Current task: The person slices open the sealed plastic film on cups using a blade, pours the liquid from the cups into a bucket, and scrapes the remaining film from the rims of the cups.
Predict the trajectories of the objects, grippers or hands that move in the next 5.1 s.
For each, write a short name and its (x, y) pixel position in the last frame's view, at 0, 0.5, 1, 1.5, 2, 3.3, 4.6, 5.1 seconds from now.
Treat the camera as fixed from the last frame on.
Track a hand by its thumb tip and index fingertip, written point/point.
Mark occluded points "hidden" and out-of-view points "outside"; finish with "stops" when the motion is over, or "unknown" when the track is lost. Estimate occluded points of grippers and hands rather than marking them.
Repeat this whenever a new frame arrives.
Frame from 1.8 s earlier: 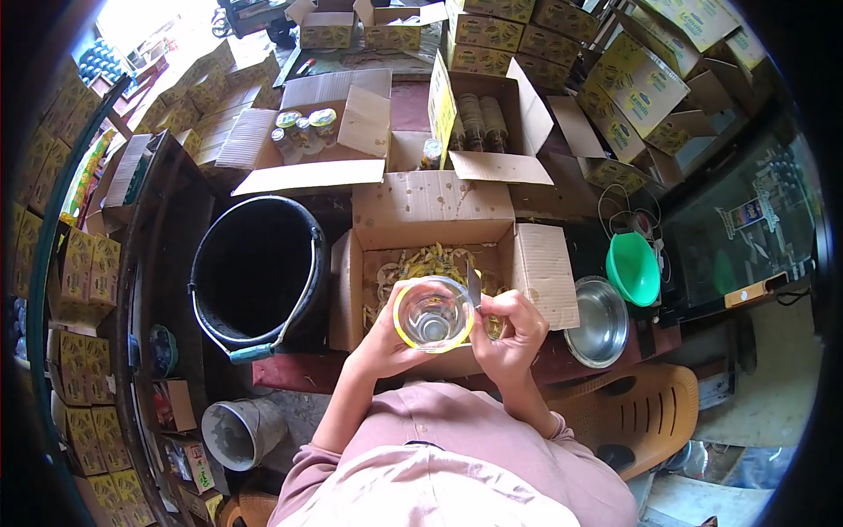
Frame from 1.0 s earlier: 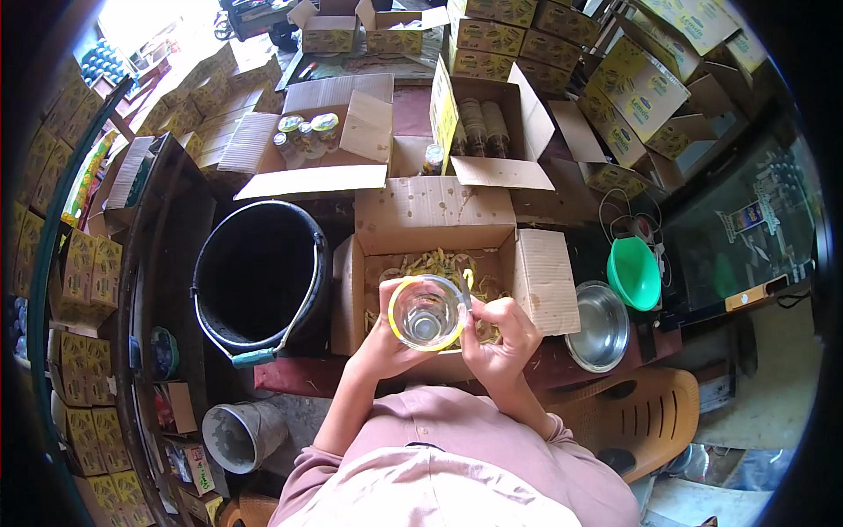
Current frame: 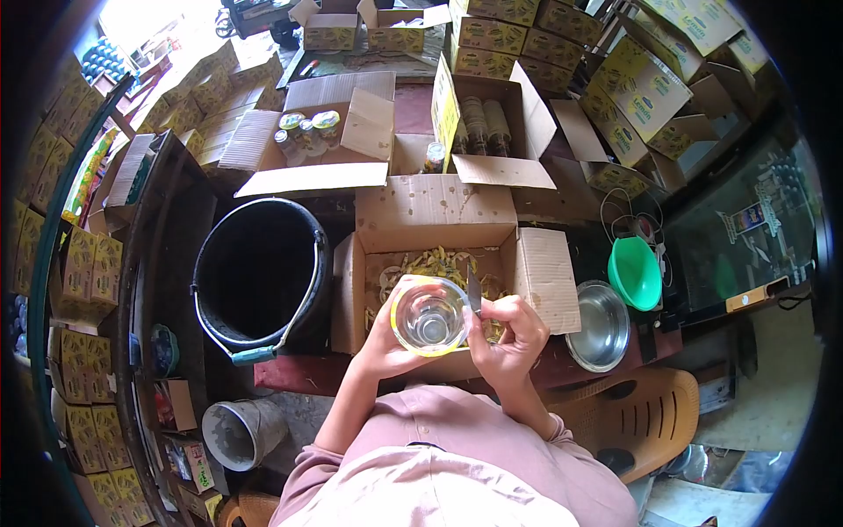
clear plastic cup: (431, 316) (429, 307) (430, 312) (431, 313) (428, 322) (425, 322) (259, 230) (419, 121)
metal blade: (474, 291) (471, 303) (474, 303) (478, 301) (495, 258) hidden hidden hidden
left hand: (448, 351)/(439, 287) (449, 343)/(424, 276) (453, 347)/(433, 282) (449, 348)/(433, 281) (450, 351)/(417, 283) (421, 342)/(431, 271) (234, 242)/(251, 216) (421, 134)/(403, 112)
right hand: (472, 316)/(479, 305) (469, 318)/(477, 312) (473, 320)/(482, 317) (476, 321)/(485, 315) (481, 283)/(501, 254) (498, 301)/(477, 264) (487, 307)/(480, 285) (499, 300)/(497, 279)

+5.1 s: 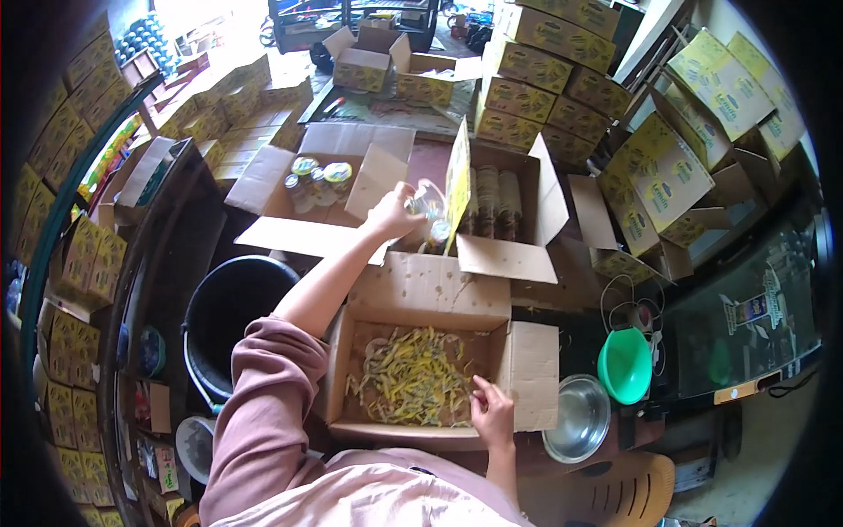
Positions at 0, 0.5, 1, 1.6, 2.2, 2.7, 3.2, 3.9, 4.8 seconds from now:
clear plastic cup: (425, 204) (428, 229) (438, 233) stops
metal blade: hidden hidden hidden hidden hidden hidden (467, 382) (318, 381) (220, 377)
plastic cup with yellow lemon film: (337, 177) (337, 177) (337, 177) (337, 177) (338, 187) (250, 201) (206, 328) (230, 357) (224, 378)
left hand: (425, 219)/(411, 190) (430, 249)/(433, 240) (438, 238)/(432, 220) (334, 195)/(328, 159) (340, 193)/(333, 171) (231, 196)/(206, 159) (179, 323)/(167, 306) (240, 361)/(196, 333) (247, 390)/(185, 343)
right hand: (476, 398)/(477, 379) (482, 375)/(484, 357) (471, 371)/(471, 353) (452, 356)/(451, 338) (468, 359)/(466, 346) (482, 382)/(477, 373) (464, 395)/(471, 379) (326, 400)/(331, 383) (233, 392)/(228, 379)

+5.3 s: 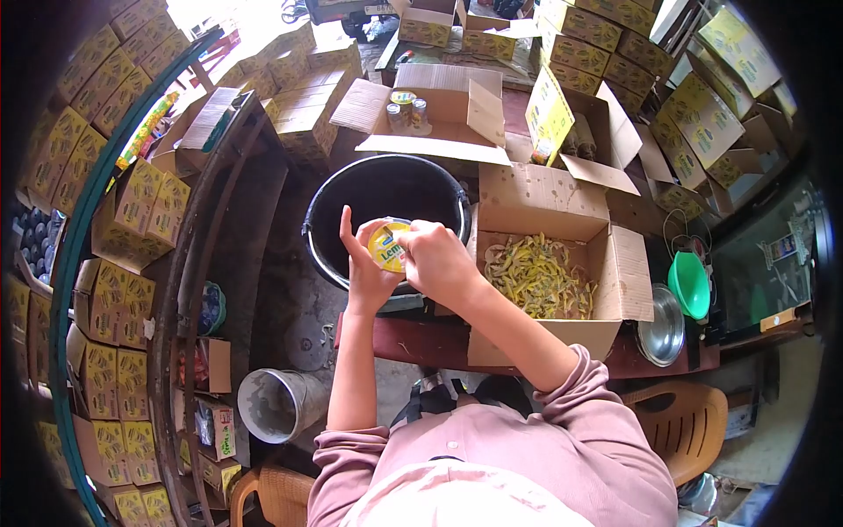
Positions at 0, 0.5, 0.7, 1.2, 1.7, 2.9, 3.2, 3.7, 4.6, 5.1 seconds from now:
metal blade: (412, 238) (419, 243) (413, 243) (400, 244) (402, 245) (563, 294) (535, 300) (512, 336) (519, 328) (522, 337)
plastic cup with yellow lemon film: (391, 248) (394, 244) (401, 247) (400, 250) (400, 250) (340, 227) (337, 219) (347, 239) (351, 238) (359, 239)
left hand: (414, 258)/(349, 207) (420, 259)/(340, 205) (422, 265)/(343, 204) (424, 266)/(343, 205) (423, 266)/(342, 205) (368, 229)/(396, 188) (345, 251)/(365, 207) (340, 258)/(349, 231) (347, 256)/(349, 223) (351, 263)/(343, 234)
right hand: (410, 255)/(407, 249) (445, 251)/(427, 244) (437, 239)/(416, 238) (424, 247)/(406, 249) (427, 245)/(415, 247) (563, 309)/(566, 295) (532, 317)/(539, 304) (508, 350)/(515, 340) (512, 344)/(526, 333) (513, 352)/(526, 342)

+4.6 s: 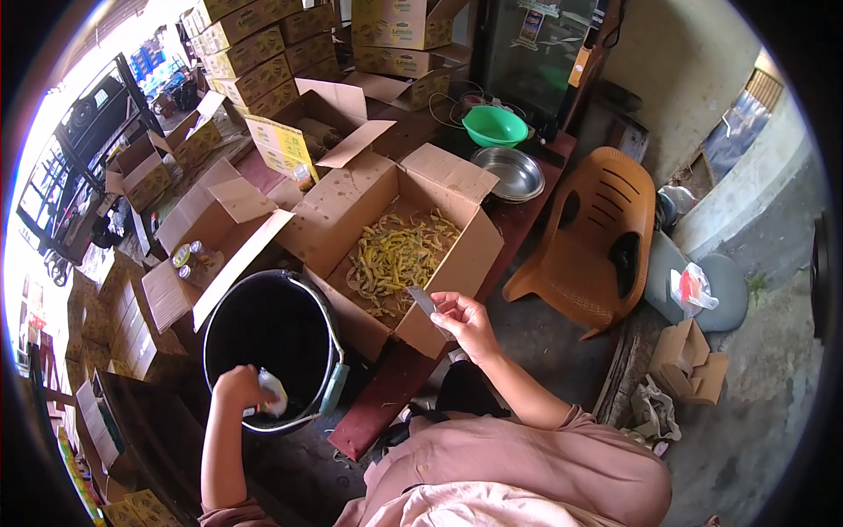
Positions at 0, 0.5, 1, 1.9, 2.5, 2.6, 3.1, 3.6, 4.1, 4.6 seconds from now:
metal blade: (424, 303) (433, 305) (443, 306) (479, 238) (469, 193) (462, 185) (434, 180) (418, 178) (414, 180) (421, 177)
plastic cup with yellow lemon film: (265, 393) (270, 386) (280, 393) (290, 390) (296, 387) (297, 384) (325, 228) (405, 195) stops
left hand: (278, 406)/(251, 385) (286, 406)/(258, 396) (294, 396)/(263, 381) (302, 400)/(273, 400) (307, 392)/(276, 390) (310, 393)/(281, 396) (330, 233)/(309, 225) (423, 203)/(383, 185) (426, 200)/(390, 183) (434, 203)/(393, 188)
right hand: (434, 316)/(431, 299) (441, 319)/(439, 304) (451, 320)/(450, 306) (488, 251)/(484, 238) (481, 202)/(474, 190) (475, 194)/(468, 183) (441, 187)/(435, 176) (443, 171)/(428, 165) (440, 177)/(428, 169) (434, 172)/(418, 151)

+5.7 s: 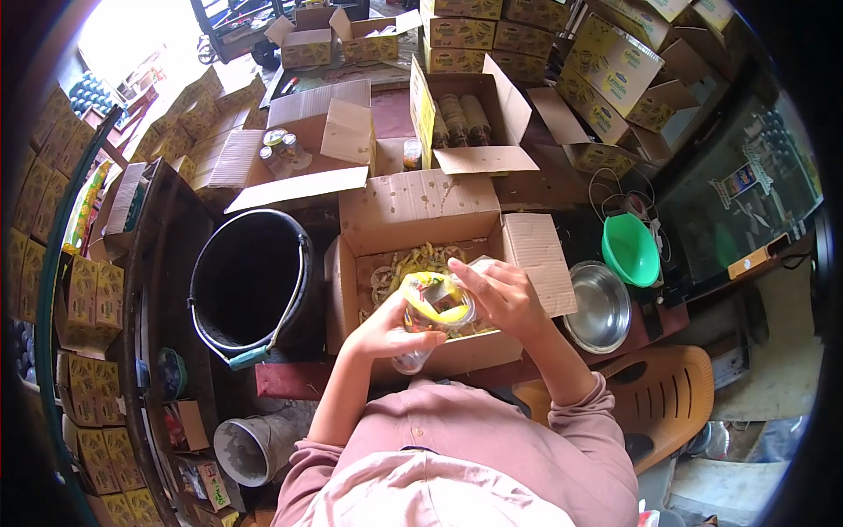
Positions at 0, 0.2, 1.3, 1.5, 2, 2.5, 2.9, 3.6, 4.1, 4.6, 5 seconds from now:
metal blade: (444, 290) (437, 293) (435, 278) (436, 282) (436, 292) (432, 292) (440, 269) (440, 288) (457, 259) (451, 265) (447, 270)
plastic cup with yellow lemon film: (431, 312) (427, 315) (432, 286) (433, 287) (428, 309) (425, 315) (435, 280) (434, 298) (419, 273) stops
left hand: (439, 339)/(444, 291) (422, 349)/(453, 313) (446, 311)/(427, 266) (450, 320)/(440, 274) (438, 342)/(450, 306) (418, 342)/(451, 314) (441, 312)/(430, 255) (445, 332)/(449, 283) (430, 303)/(426, 259) (420, 300)/(414, 256) (422, 303)/(413, 252)
right hand: (465, 291)/(455, 259) (458, 298)/(448, 267) (467, 279)/(454, 244) (464, 281)/(452, 246) (461, 290)/(451, 262) (456, 292)/(446, 273) (466, 275)/(456, 254) (468, 277)/(460, 245) (486, 265)/(480, 256) (517, 251)/(494, 216) (476, 281)/(467, 267)

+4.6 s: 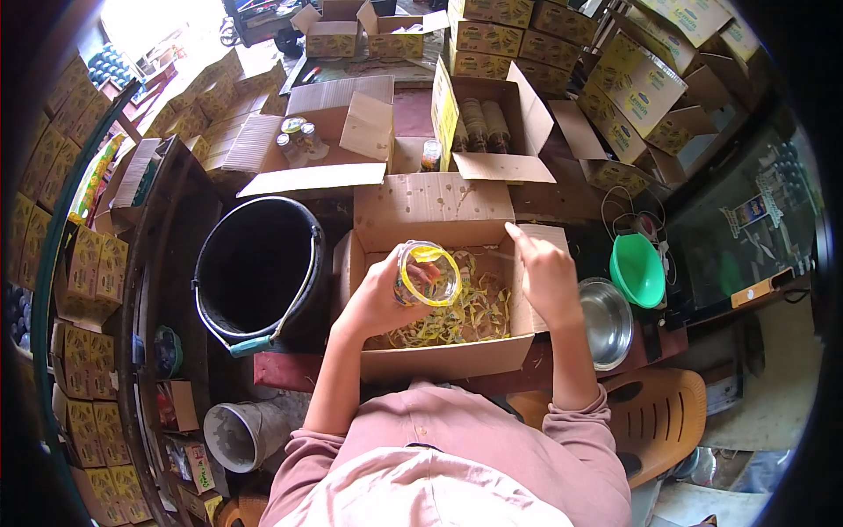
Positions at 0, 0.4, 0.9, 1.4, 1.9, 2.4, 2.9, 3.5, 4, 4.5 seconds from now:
metal blade: (468, 271) (463, 276) (451, 280) (459, 281) (457, 288) (453, 299) (454, 304) (454, 302) (462, 273) (465, 286)
plastic cup with yellow lemon film: (428, 275) (430, 277) (434, 280) (442, 288) (442, 291) (448, 307) (446, 313) (444, 311) (449, 278) (460, 285)
left hand: (433, 303)/(430, 258) (434, 307)/(430, 255) (440, 312)/(432, 260) (446, 321)/(440, 267) (448, 329)/(448, 274) (452, 349)/(463, 288) (447, 356)/(466, 307) (440, 348)/(464, 305) (455, 308)/(438, 262) (461, 320)/(452, 274)
right hand: (532, 263)/(513, 226) (491, 290)/(484, 276) (478, 293)/(470, 279) (484, 287)/(473, 256) (484, 293)/(474, 264) (478, 296)/(471, 268) (477, 302)/(473, 277) (478, 295)/(473, 272) (493, 277)/(486, 248) (493, 285)/(486, 258)

